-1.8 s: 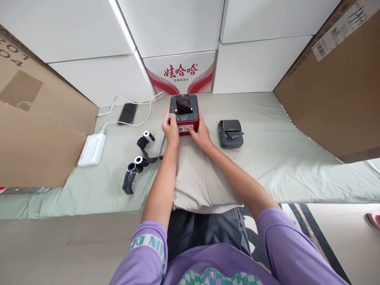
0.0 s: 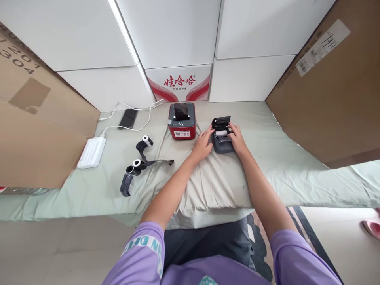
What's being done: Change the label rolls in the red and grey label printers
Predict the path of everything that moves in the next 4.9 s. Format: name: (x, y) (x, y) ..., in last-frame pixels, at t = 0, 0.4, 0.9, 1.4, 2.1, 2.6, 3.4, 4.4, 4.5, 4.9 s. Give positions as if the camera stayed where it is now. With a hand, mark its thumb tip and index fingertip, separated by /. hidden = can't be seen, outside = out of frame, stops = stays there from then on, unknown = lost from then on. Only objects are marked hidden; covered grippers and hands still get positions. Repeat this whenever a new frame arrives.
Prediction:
white label roll with dark strip: (221, 133) (221, 133) (221, 133) (221, 133) (222, 133) (223, 133) (156, 134) (156, 145) stops
thin black label roll: (129, 171) (129, 171) (129, 171) (129, 171) (129, 171) (129, 171) (129, 171) (184, 133) (228, 116) (223, 130)
right hand: (227, 135)/(225, 121) (227, 135)/(224, 121) (227, 134)/(221, 127) (229, 132)/(221, 130) (226, 135)/(222, 131) (223, 137)/(223, 132) (158, 137)/(150, 134) (183, 131)/(178, 123) (221, 116)/(223, 103) (225, 132)/(221, 127)

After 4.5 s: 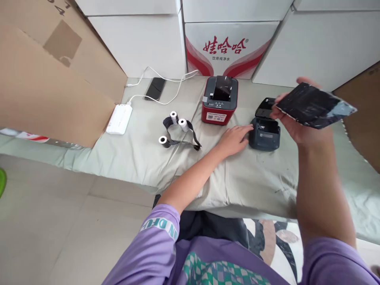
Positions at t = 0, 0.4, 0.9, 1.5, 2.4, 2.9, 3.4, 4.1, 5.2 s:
red label printer: (220, 101) (220, 101) (220, 101) (220, 101) (220, 101) (220, 101) (226, 103) (227, 116) (226, 117)
thin black label roll: (303, 105) (267, 122) (269, 126) hidden hidden hidden hidden hidden hidden
left hand: (243, 138)/(254, 129) (243, 138)/(255, 130) (243, 139)/(254, 130) (243, 139)/(253, 130) (243, 138)/(258, 128) (214, 92)/(217, 84) unknown
right hand: (293, 103)/(299, 84) (268, 125)/(265, 118) (276, 115)/(284, 112) (271, 124)/(269, 113) (272, 128)/(271, 112) (290, 114)/(287, 106) (222, 116)/(237, 92) (223, 136)/(244, 111) (223, 136)/(241, 112)

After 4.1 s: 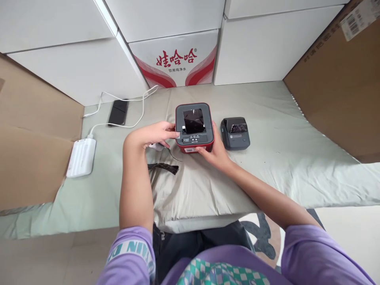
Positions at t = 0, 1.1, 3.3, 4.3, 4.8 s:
white label roll with dark strip: (156, 146) hidden hidden (193, 123) (194, 121)
black label roll with white ends: hidden (191, 120) hidden (131, 136) (131, 136)
left hand: (183, 137)/(184, 134) (191, 126)/(189, 125) unknown

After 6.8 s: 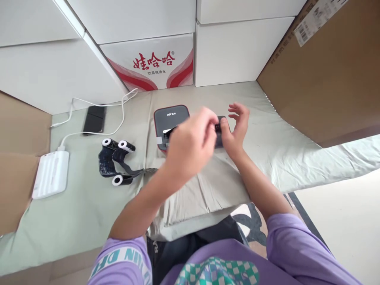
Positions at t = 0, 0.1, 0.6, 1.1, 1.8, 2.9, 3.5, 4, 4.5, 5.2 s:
red label printer: (170, 127) (170, 127) (170, 127) (170, 127) (174, 124) (168, 112) stops
left hand: (209, 126)/(215, 123) (226, 150)/(228, 152) (210, 152)/(213, 145) (208, 148)/(213, 146) (170, 147)/(171, 127) (185, 129)/(182, 117) (206, 144)/(208, 126) (202, 143)/(207, 127) stops
right hand: (222, 121)/(230, 105) (230, 116)/(233, 107) (228, 111)/(229, 109) (225, 114)/(228, 110) (182, 141)/(190, 115) (174, 182)/(173, 160) (229, 135)/(224, 139) (228, 119)/(231, 114) unknown

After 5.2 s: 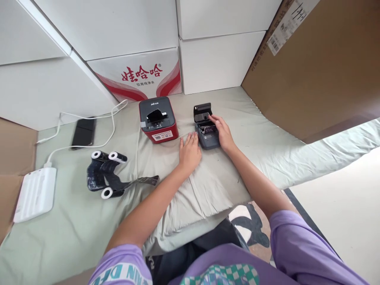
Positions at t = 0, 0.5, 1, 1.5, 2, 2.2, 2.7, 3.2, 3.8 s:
thin black label roll: (206, 128) (206, 128) (208, 126) (209, 118) (145, 150) (146, 155) stops
black label roll with white ends: (111, 192) (111, 192) (111, 192) (111, 192) (111, 192) (111, 192) (99, 202) (185, 128) (213, 118)
right hand: (216, 120)/(211, 117) (215, 118)/(208, 113) (209, 125)/(208, 123) (209, 122)/(211, 114) (150, 152)/(142, 148) (149, 156)/(143, 152) (101, 195)/(100, 197) (182, 132)/(181, 123) (208, 121)/(214, 114)

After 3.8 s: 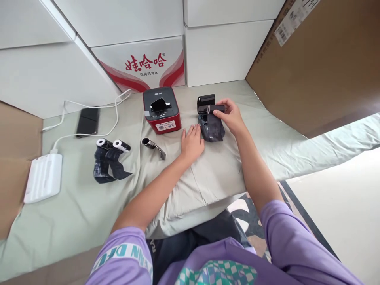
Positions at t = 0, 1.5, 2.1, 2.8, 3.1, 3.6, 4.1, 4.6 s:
grey label printer: (210, 123) (212, 128) (211, 129) (214, 113) (219, 116) stops
right hand: (212, 111)/(217, 105) (214, 120)/(210, 114) (215, 121)/(210, 112) (206, 125)/(229, 97) (214, 123)/(237, 98) (221, 111)/(229, 95) (164, 107)/(171, 98) (167, 110)/(169, 100)

